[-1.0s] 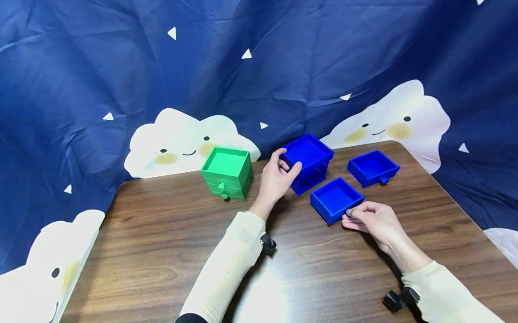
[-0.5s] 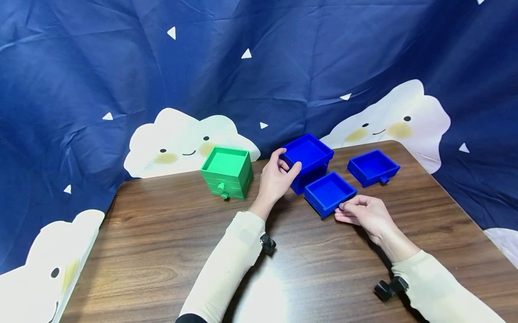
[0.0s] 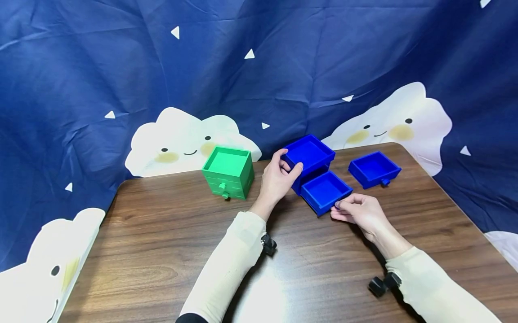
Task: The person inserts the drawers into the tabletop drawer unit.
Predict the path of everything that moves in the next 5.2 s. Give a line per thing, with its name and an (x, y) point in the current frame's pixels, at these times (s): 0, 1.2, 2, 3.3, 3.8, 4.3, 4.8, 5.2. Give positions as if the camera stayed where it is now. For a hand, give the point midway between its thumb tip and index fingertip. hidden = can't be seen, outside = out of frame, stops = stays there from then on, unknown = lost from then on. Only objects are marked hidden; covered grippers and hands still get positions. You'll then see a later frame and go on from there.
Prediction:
small blue plastic drawer: (326, 192) (322, 188) (317, 184) (309, 180) stops
right hand: (342, 205) (335, 200) (331, 197) (322, 186) (322, 184) (337, 188) (354, 188) (367, 186)

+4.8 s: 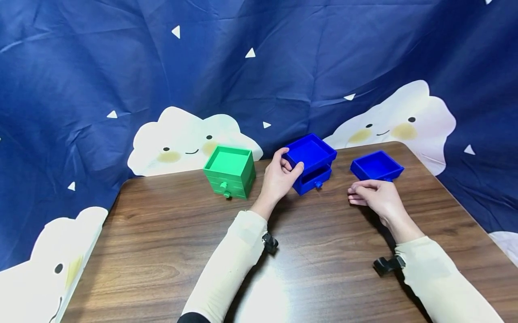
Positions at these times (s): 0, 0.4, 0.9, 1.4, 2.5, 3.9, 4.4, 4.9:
small blue plastic drawer: (376, 168) (376, 168) (376, 168) (376, 168) (375, 168) (372, 174) (363, 175) (355, 177)
right hand: (356, 187) (369, 185) (383, 183) (394, 183) (388, 181) (387, 187) (380, 188) (372, 190)

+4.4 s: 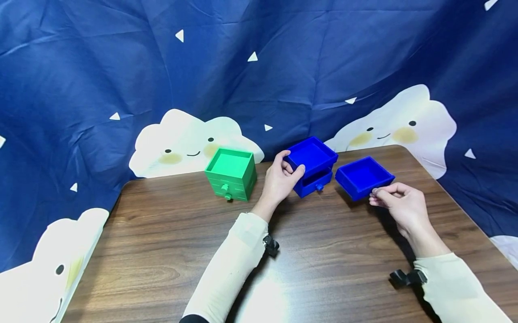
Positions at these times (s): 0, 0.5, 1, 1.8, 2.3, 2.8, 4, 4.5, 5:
small blue plastic drawer: (364, 178) (356, 180) (345, 183) (336, 184) (331, 182) (328, 182) (324, 177) (320, 174) (316, 171)
right hand: (381, 191) (373, 193) (362, 196) (353, 197) (347, 197) (344, 196) (339, 191) (334, 186) (330, 181)

